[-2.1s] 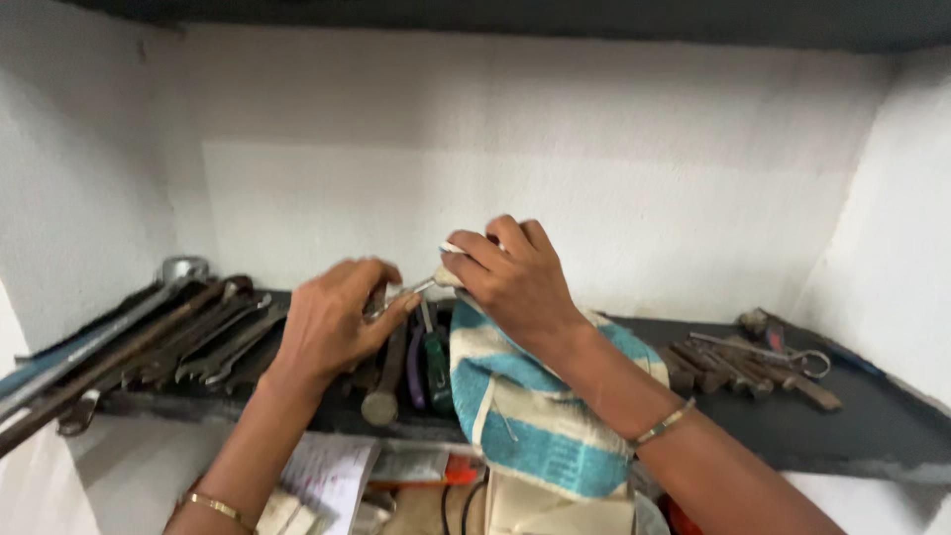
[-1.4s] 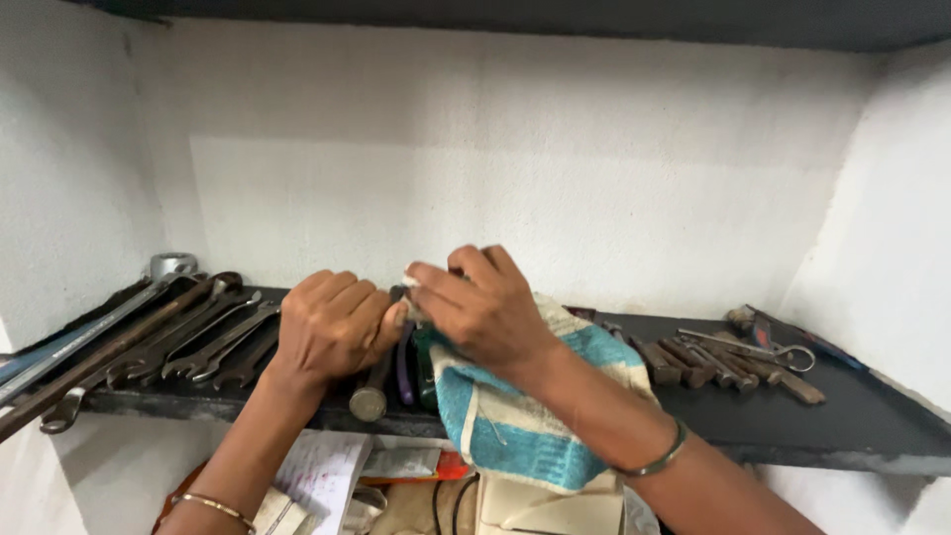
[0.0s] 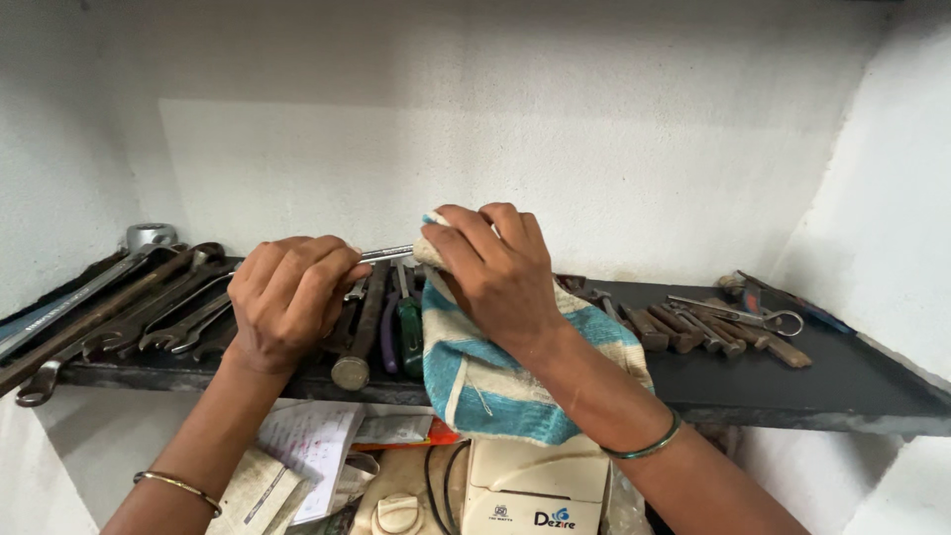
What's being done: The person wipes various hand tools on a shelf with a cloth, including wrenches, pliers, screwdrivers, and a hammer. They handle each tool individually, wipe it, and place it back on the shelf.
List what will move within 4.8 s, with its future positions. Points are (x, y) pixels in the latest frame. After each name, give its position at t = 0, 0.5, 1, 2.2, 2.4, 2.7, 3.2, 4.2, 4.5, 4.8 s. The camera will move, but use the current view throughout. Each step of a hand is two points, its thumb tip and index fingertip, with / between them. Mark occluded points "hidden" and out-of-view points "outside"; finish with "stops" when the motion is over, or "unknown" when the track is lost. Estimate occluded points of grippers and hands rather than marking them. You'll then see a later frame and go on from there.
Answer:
blue and white striped cloth: (517, 354) (518, 361) (518, 363) (514, 372) (513, 372) (512, 373) (510, 359) stops
shiny silver open-end wrench: (386, 254) (352, 287) (321, 305) (309, 353) (318, 353) (289, 389) (221, 317) (232, 318) hidden hidden
left hand: (368, 258)/(348, 257) (384, 261)/(363, 251) (376, 267)/(376, 256) (390, 289)/(393, 267) (389, 311)/(389, 287) (359, 319)/(358, 301) (240, 320)/(219, 307) (238, 327)/(225, 299) (300, 290)/(248, 286) (353, 320)/(314, 291)
right hand: (440, 243)/(433, 227) (415, 259)/(427, 235) (445, 248)/(431, 238) (421, 272)/(416, 267) (407, 281)/(415, 274) (403, 295)/(405, 266) (440, 250)/(425, 232) (438, 258)/(420, 234) stops

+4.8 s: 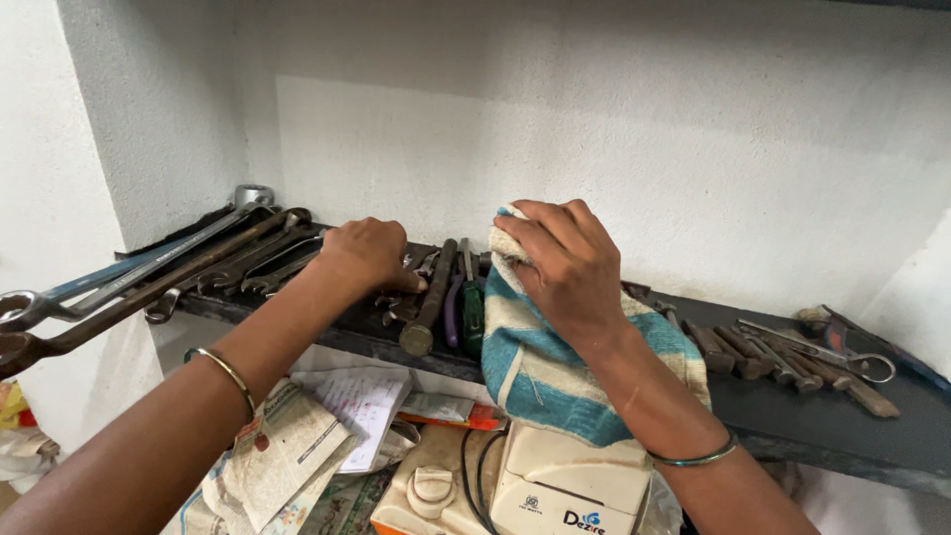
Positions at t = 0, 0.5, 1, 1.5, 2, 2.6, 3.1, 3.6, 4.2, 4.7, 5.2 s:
rusty brown open-end wrench: (407, 305) (407, 305) (407, 305) (407, 305) (407, 305) (384, 293) (423, 265) (451, 212) (482, 223) (506, 228) (505, 236)
dark open-end wrench: hidden (401, 260) (406, 226) (487, 244) hidden hidden hidden hidden hidden hidden hidden
left hand: (422, 293)/(390, 261) (394, 281)/(372, 262) (391, 236)/(379, 241) (489, 258)/(487, 251) (410, 288)/(397, 269) (394, 300)/(380, 278) (401, 263)/(391, 241) (444, 229)/(444, 212) (474, 233)/(471, 206) (483, 247)/(452, 252) (478, 241)/(455, 251)
right hand: (514, 244)/(501, 219) (516, 246)/(502, 220) (515, 248)/(503, 219) (521, 245)/(507, 214) (515, 243)/(507, 215) (516, 244)/(506, 217) (514, 246)/(504, 220) (525, 241)/(521, 208) (514, 232)/(507, 208) (527, 221)/(534, 208) (522, 228)/(528, 208)

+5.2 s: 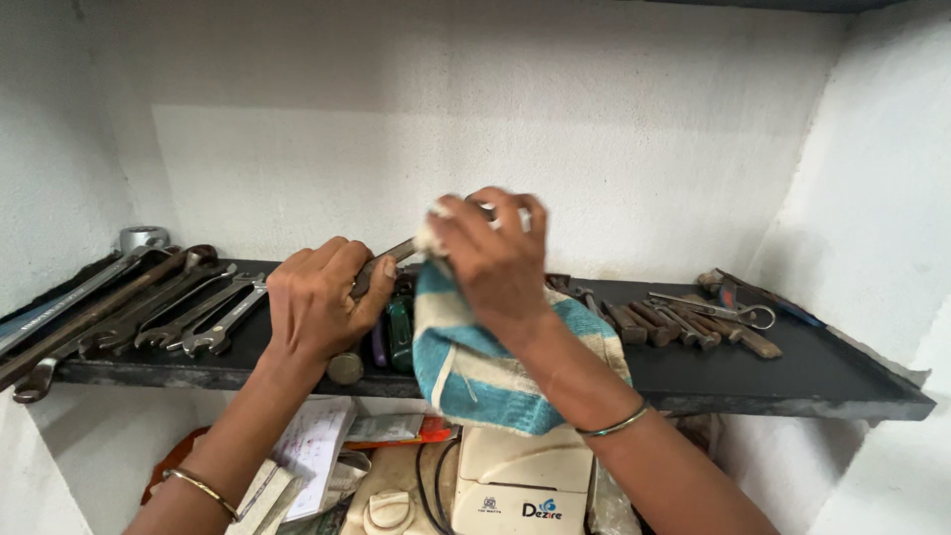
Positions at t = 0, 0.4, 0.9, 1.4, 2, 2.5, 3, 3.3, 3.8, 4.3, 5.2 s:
blue and white striped cloth: (502, 348) (506, 348) (500, 355) (498, 342) (502, 337) (495, 334) (494, 334) (495, 341) (491, 331) (493, 334) (496, 340)
rusty brown open-end wrench: (409, 248) (417, 249) (393, 263) (404, 245) (408, 244) (415, 239) (406, 236) (391, 264) (352, 272) (275, 300) (269, 316)
left hand: (387, 256)/(365, 269) (395, 265)/(370, 275) (380, 249)/(366, 270) (370, 245)/(365, 255) (370, 247)/(361, 263) (380, 261)/(394, 211) (415, 258)/(417, 237) (408, 271)/(397, 278) (359, 278)/(345, 275) (284, 287)/(270, 273) (267, 277)/(248, 268)
right hand: (430, 237)/(431, 217) (436, 235)/(438, 227) (406, 257)/(409, 242) (438, 229)/(433, 217) (441, 225)/(441, 205) (461, 205)/(452, 199) (445, 221)/(438, 203) (424, 235)/(422, 228) (424, 227)/(431, 191) (451, 230)/(433, 201) (451, 235)/(433, 206)

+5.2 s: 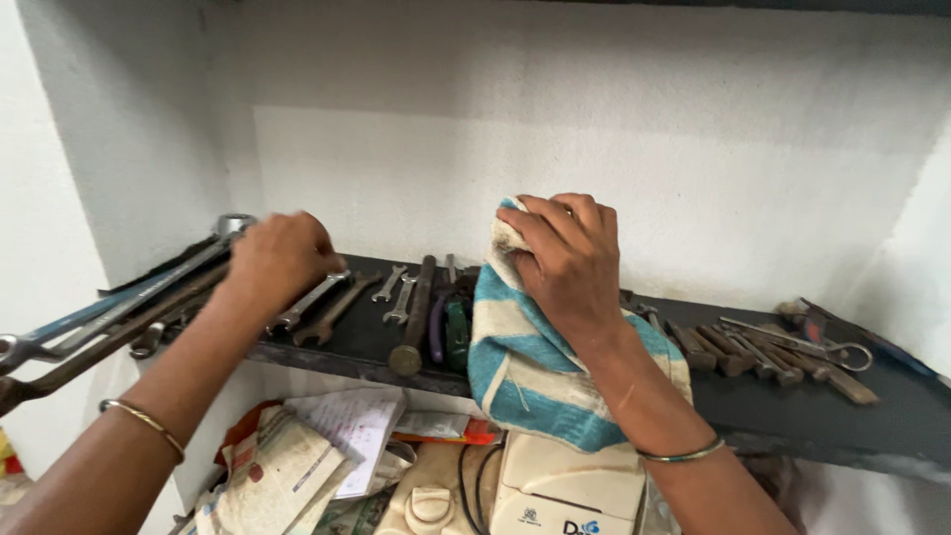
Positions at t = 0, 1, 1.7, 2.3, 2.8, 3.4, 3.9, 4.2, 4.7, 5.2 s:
blue and white striped cloth: (557, 354) (554, 351) (555, 351) (557, 354) (557, 354) (557, 363) (559, 369) (569, 335) (673, 269) (636, 317)
left hand: (340, 270)/(324, 261) (250, 288)/(234, 271) (246, 287)/(233, 270) (301, 293)/(291, 276) (290, 287)/(289, 274) (380, 256)/(376, 259) (448, 244)/(446, 245) (462, 262)/(456, 255) (477, 294)/(466, 268) (470, 291)/(479, 266)
right hand: (519, 244)/(505, 214) (515, 246)/(496, 220) (515, 245)/(498, 220) (513, 250)/(498, 220) (513, 249)/(498, 222) (531, 266)/(531, 254) (536, 270)/(553, 263) (625, 216)/(616, 219) (801, 111)/(808, 100) (538, 258)/(533, 241)

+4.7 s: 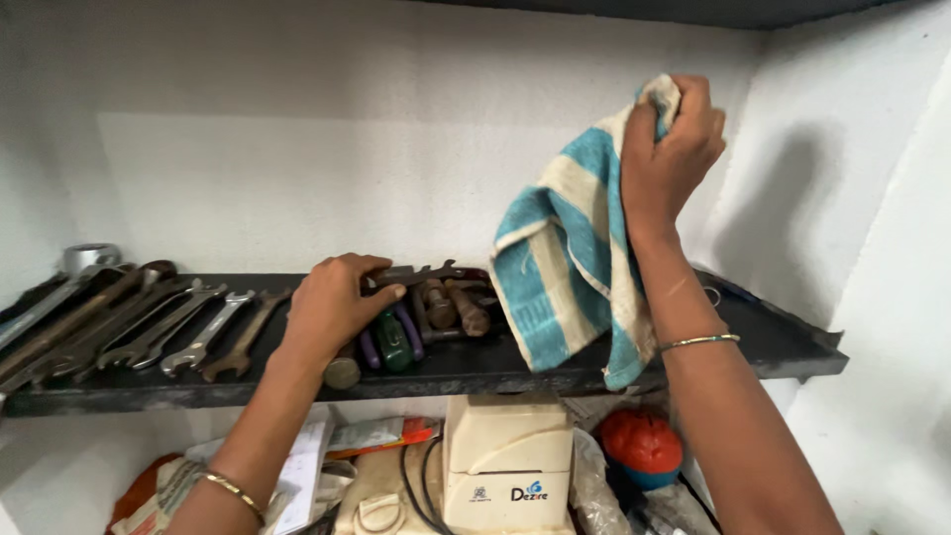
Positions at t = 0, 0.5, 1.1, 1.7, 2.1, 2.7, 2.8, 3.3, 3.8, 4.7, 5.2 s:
blue and white striped cloth: (572, 245) (549, 291) (547, 299) (550, 310) (551, 300) (548, 302) (545, 302) (547, 298) (550, 307) (547, 298) (549, 295)
dark open-end wrench: (404, 275) (404, 277) (412, 269) (427, 266) (427, 274) (423, 266) (422, 267) (415, 268) (423, 258) (416, 273) (403, 278)
left hand: (401, 292)/(385, 268) (394, 290)/(400, 264) (395, 273)/(407, 254) (419, 279)/(417, 259) (416, 284)/(420, 267) (409, 277)/(403, 280) (410, 279)/(404, 280) (413, 279)/(413, 269) (404, 266)/(411, 258) (408, 290)/(409, 267) (405, 291)/(406, 267)
right hand: (651, 107)/(654, 98) (458, 250)/(451, 234) (459, 262)/(434, 238) (460, 255)/(451, 249) (453, 264)/(446, 259) (464, 251)/(454, 247) (458, 253)/(450, 249) (445, 256)/(435, 248) (467, 241)/(456, 238) (447, 244)/(447, 246) (427, 267)/(429, 265)

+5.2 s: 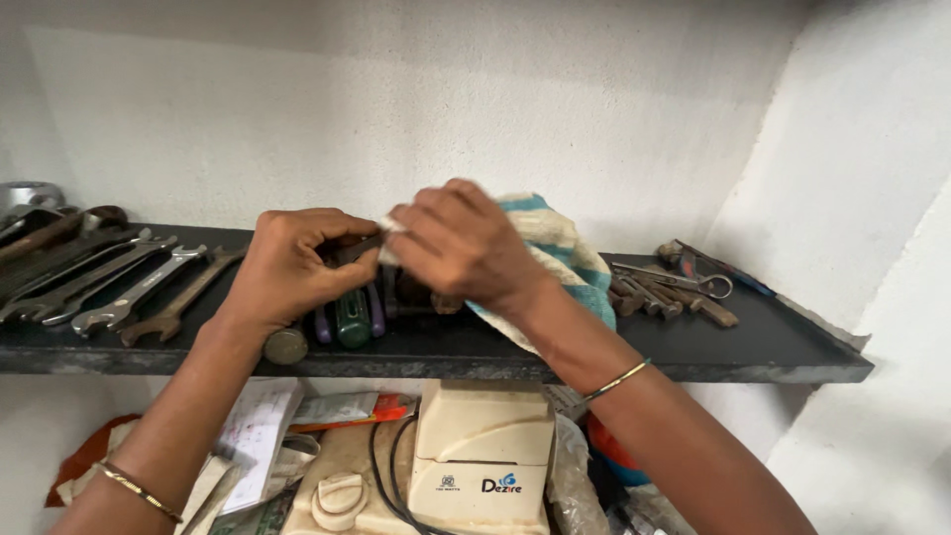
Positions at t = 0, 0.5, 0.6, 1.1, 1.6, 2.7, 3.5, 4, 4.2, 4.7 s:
blue and white striped cloth: (542, 270) (539, 277) (540, 280) (538, 275) (539, 271) (537, 275) (533, 292) (546, 288) (534, 282) (539, 290)
dark open-end wrench: (369, 242) (368, 236) (378, 228) (378, 239) (364, 237) (366, 241) (370, 200) (348, 203) (333, 208) (287, 190)
left hand: (371, 257)/(374, 229) (375, 250)/(375, 225) (371, 244)/(375, 218) (369, 243)/(352, 255) (343, 227)/(339, 258) (360, 241)/(336, 258) (355, 222)/(341, 227) (372, 240)/(357, 228) (365, 238)/(362, 216) (303, 189)/(311, 186)
right hand: (395, 229)/(398, 227) (407, 221)/(409, 209) (424, 216)/(422, 209) (408, 216)/(408, 215) (400, 225)/(398, 217) (400, 225)/(392, 220) (444, 199)/(448, 174) (408, 221)/(416, 181) (389, 237)/(367, 215) (412, 266)/(400, 244)

